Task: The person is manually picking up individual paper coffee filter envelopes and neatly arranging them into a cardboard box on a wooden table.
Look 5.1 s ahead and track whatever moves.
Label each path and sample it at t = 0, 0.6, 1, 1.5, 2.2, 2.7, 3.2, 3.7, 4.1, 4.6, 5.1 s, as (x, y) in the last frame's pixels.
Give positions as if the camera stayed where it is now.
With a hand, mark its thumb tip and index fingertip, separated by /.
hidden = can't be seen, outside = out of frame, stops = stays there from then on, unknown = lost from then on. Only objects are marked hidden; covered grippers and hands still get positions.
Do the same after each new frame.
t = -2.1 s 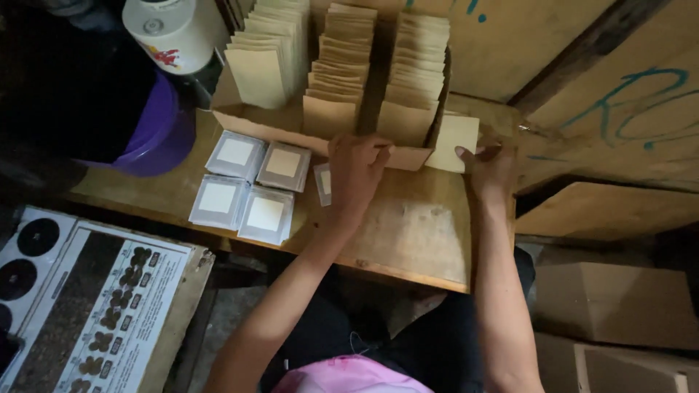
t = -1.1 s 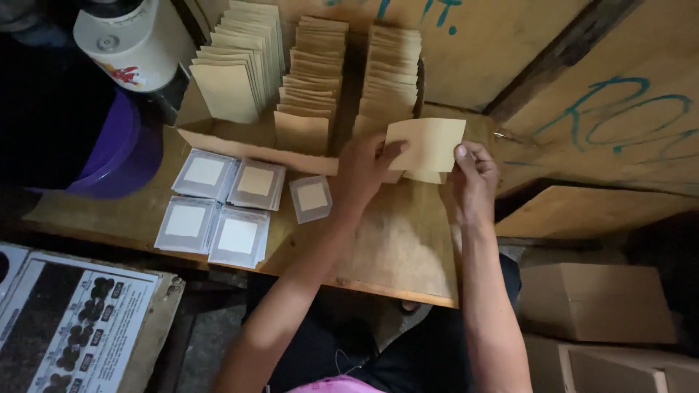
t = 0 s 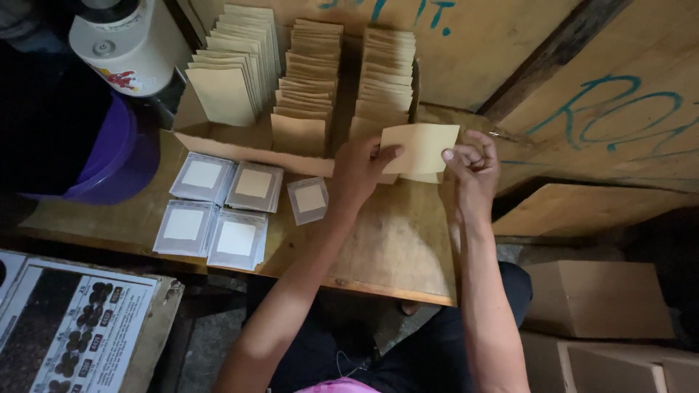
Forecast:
brown paper envelope: (418, 148) (419, 151) (415, 150) (409, 154) (404, 161) (422, 146) (419, 155) (348, 170) (319, 175) (254, 176) (230, 179)
left hand: (397, 143)/(383, 164) (401, 145)/(384, 161) (397, 142)/(390, 138) (398, 148)/(382, 169) (381, 141)/(381, 163) (392, 159)/(389, 142) (387, 148)/(391, 147) (362, 166)/(300, 128) (318, 154)/(278, 161) (235, 154)/(222, 171) (209, 160)/(200, 176)
right hand: (445, 151)/(470, 132) (439, 152)/(462, 144) (438, 151)/(441, 156) (430, 160)/(427, 153) (434, 161)/(420, 151) (449, 161)/(446, 140) (444, 162)/(432, 147) (372, 219)/(366, 179) (356, 207)/(351, 220) (307, 214)/(312, 217) (291, 230)/(311, 203)

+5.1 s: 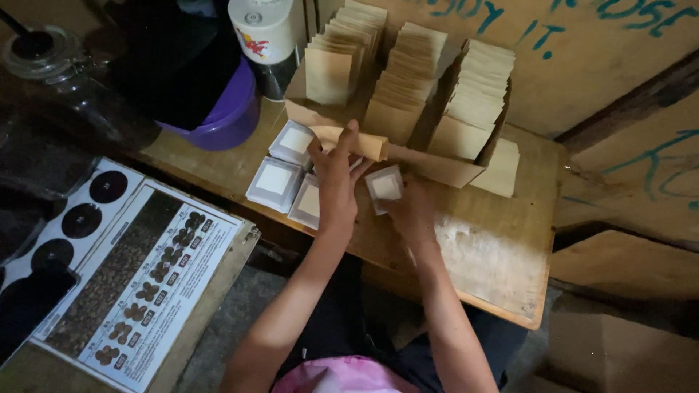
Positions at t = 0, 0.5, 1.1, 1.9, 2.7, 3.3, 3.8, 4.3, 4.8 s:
brown paper envelope: (351, 142) (361, 143) (374, 150) (380, 152) (390, 157) (433, 148) (437, 155) (417, 168) (353, 99)
white drip coffee filter sachet: (384, 188) (423, 166) (423, 172) (416, 166) hidden hidden hidden hidden hidden
left hand: (353, 118)/(317, 137) (364, 121)/(325, 139) (386, 130)/(337, 141) (385, 131)/(344, 149) (396, 134)/(358, 153) (402, 150)/(405, 156) (420, 156)/(404, 141) (405, 147)/(402, 144) (328, 71)/(334, 67)
right hand: (372, 204)/(393, 185) (415, 177)/(435, 163) (414, 174)/(421, 162) (426, 170)/(438, 149) (412, 177)/(434, 140) (450, 161)/(486, 121) (456, 149)/(457, 152) (443, 142)/(442, 154) (381, 78)/(386, 81)

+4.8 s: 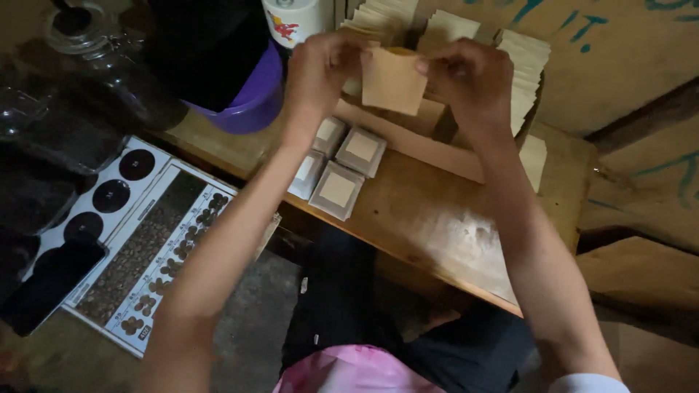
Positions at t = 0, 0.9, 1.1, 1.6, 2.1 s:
brown paper envelope: (393, 80) (347, 71) (349, 71) stops
left hand: (365, 53)/(372, 49) (325, 48)/(330, 47) (329, 49)/(333, 43) (331, 56)/(334, 45) (333, 57)/(337, 45)
right hand: (419, 62)/(424, 65) (379, 61)/(372, 58) (377, 58)/(373, 58) (380, 59)/(374, 60) (383, 46)/(379, 40)

